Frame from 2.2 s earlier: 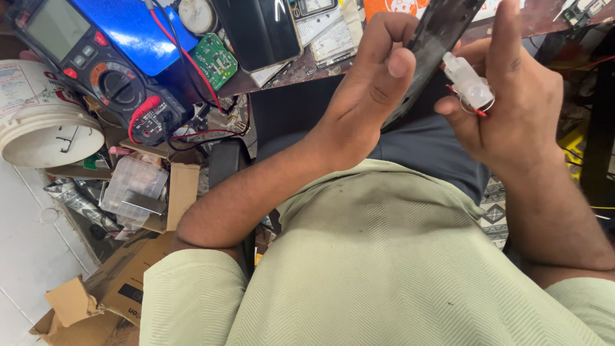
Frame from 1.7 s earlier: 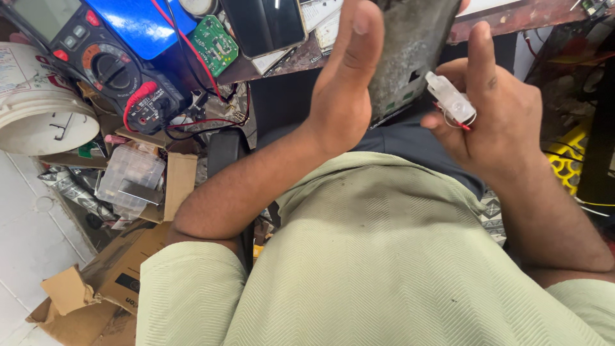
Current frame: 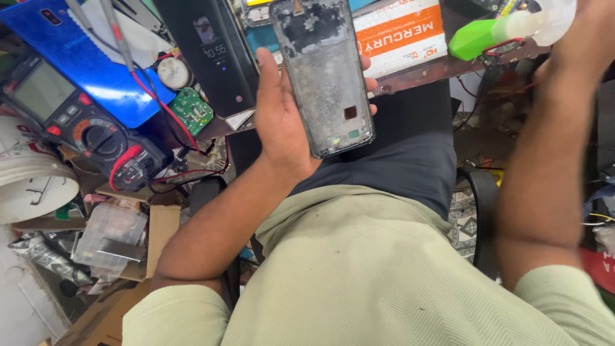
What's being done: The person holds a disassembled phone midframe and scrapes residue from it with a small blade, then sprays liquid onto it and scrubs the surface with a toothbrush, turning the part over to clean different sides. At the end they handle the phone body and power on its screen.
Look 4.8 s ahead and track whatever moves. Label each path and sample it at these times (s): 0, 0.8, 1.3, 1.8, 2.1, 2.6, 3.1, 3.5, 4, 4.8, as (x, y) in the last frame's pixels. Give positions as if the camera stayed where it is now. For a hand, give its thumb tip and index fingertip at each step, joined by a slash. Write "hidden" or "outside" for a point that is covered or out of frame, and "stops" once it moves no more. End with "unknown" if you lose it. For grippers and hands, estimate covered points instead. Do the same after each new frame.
grey phone midframe: (323, 75) (327, 64) (285, 71) (311, 78) (343, 94) (349, 90) (346, 76) (351, 76) (326, 66) (330, 65)
white and orange toothbrush: hidden hidden (383, 136) (371, 129) (378, 75) (386, 106) (381, 128) (383, 123) (378, 133) (331, 123)
left hand: (258, 52)/(346, 50) (272, 51)/(348, 46) (232, 80)/(303, 56) (274, 86)/(329, 61) (305, 98)/(355, 79) (323, 110)/(362, 84) (320, 104)/(355, 73) (326, 102)/(359, 76) (297, 93)/(331, 53) (279, 75)/(349, 55)

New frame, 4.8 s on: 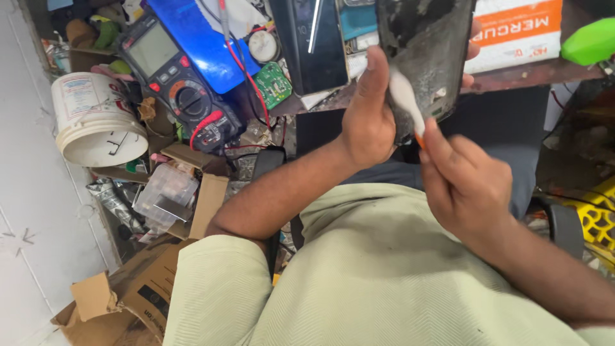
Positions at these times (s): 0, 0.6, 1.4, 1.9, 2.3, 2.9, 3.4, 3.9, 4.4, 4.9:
grey phone midframe: (426, 53) (438, 73) (351, 194) (337, 157) (289, 150) (412, 95) (431, 88) (481, 108) (475, 120) (470, 98)
white and orange toothbrush: (413, 115) (427, 99) (400, 131) (395, 169) (421, 123) (546, 185) (428, 226) outside (574, 94) outside
left hand: (371, 58)/(447, 45) (370, 40)/(445, 50) (357, 261)/(356, 84) (366, 256)/(354, 68) (270, 228)/(308, 99) (324, 76)/(417, 67) (358, 52)/(455, 56) (409, 100)/(485, 98) (425, 97)/(486, 105) (405, 74)/(480, 82)
right hand: (428, 140)/(427, 109) (438, 159)/(435, 133) (409, 188)/(406, 156) (405, 198)/(403, 163) (426, 166)/(431, 153) (542, 191)/(552, 186) (447, 217)/(463, 199) (598, 157)/(603, 154) (606, 129)/(602, 127) outside

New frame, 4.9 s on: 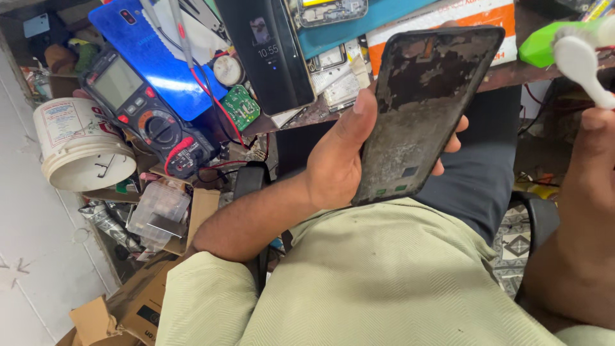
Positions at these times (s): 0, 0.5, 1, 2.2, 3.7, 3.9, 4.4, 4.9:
grey phone midframe: (423, 113) (422, 99) (415, 105) (415, 91) (348, 98) (364, 112) (378, 122) (376, 119)
white and orange toothbrush: (590, 77) (508, 140) (501, 88) (426, 100) (393, 185) (468, 189) (336, 248) (388, 201)
left hand: (357, 96)/(433, 95) (360, 109)/(421, 69) (355, 115)/(420, 81) (347, 107)/(401, 42) (278, 69)/(360, 64) (291, 73)/(385, 86) (307, 79)/(399, 86) (302, 84)/(403, 90)
right hand: (587, 117)/(584, 108) (521, 166)/(537, 157) (517, 148)/(534, 138) (466, 132)/(484, 121) (426, 200)/(436, 193) (479, 196)/(487, 181) (367, 239)/(375, 226) (407, 208)/(422, 203)

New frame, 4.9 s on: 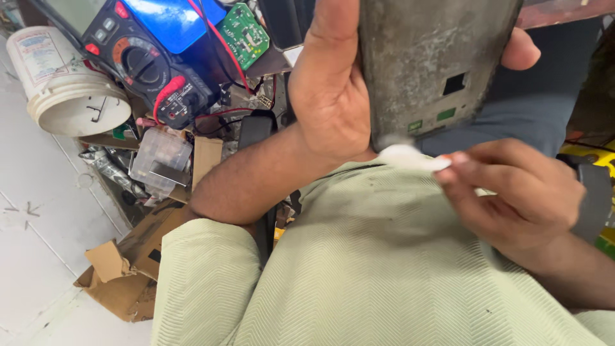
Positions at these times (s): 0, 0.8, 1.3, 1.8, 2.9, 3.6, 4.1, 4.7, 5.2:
grey phone midframe: (434, 53) (469, 7) (527, 35) (523, 45) (550, 32) (552, 52) (584, 36) (501, 6) outside
white and orange toothbrush: (423, 161) (544, 133) outside outside (495, 130) outside outside outside hidden
left hand: outside/(482, 9) outside (411, 45)/(530, 27) (431, 50)/(533, 30) (458, 81)/outside (472, 91)/(548, 1) (481, 97)/(560, 15) outside outside
right hand: (445, 171)/(467, 166) (545, 150)/(561, 142) outside outside (521, 86)/outside (596, 53)/outside (601, 61)/outside outside outside

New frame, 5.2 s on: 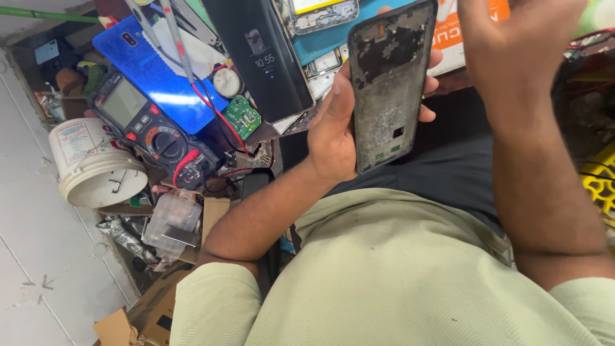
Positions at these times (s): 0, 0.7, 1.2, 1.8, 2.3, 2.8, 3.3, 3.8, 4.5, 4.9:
grey phone midframe: (389, 85) (408, 90) (383, 77) (400, 85) (405, 87) (407, 93) (401, 90) (400, 89) (409, 85) (406, 80)
left hand: (337, 86)/(395, 46) (368, 100)/(409, 47) (334, 77)/(387, 38) (357, 90)/(403, 55) (362, 92)/(401, 63) (368, 94)/(408, 65) (353, 88)/(410, 56) (359, 86)/(406, 49) (372, 93)/(405, 57) (381, 94)/(405, 62)
right hand: outside/(496, 13) (463, 58)/(467, 59) (453, 69)/(456, 59) (442, 75)/(438, 64) (447, 90)/(452, 80) (439, 90)/(452, 85) (473, 79)/(495, 71) (477, 73)/(476, 54) (407, 109)/(413, 102) (416, 104)/(418, 93)

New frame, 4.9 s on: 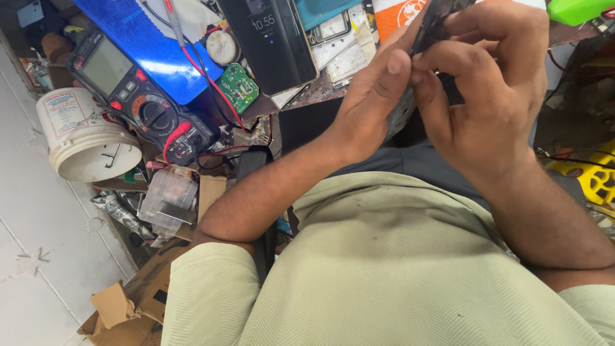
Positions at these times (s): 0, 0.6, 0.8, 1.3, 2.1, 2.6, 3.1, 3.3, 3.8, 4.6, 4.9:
grey phone midframe: (421, 48) (416, 48) (414, 48) (410, 49) (419, 46) (420, 57) (402, 55) (406, 55) (424, 60) (419, 72) (463, 9)
left hand: (392, 63)/(420, 29) (389, 59)/(416, 19) (390, 58)/(417, 18) (387, 54)/(415, 14) (395, 62)/(422, 20) (390, 56)/(423, 18) (341, 26)/(414, 4) (372, 36)/(408, 3) (396, 61)/(406, 18) (452, 54)/(421, 29) (413, 11)/outside
right hand: (430, 76)/(434, 63) (430, 69)/(435, 58) (427, 67)/(432, 62) (426, 74)/(430, 67) (422, 63)/(435, 59) (418, 74)/(444, 72) (527, 30)/(512, 19) (502, 22)/(499, 13) (438, 104)/(469, 35) (448, 107)/(459, 60) (496, 21)/outside

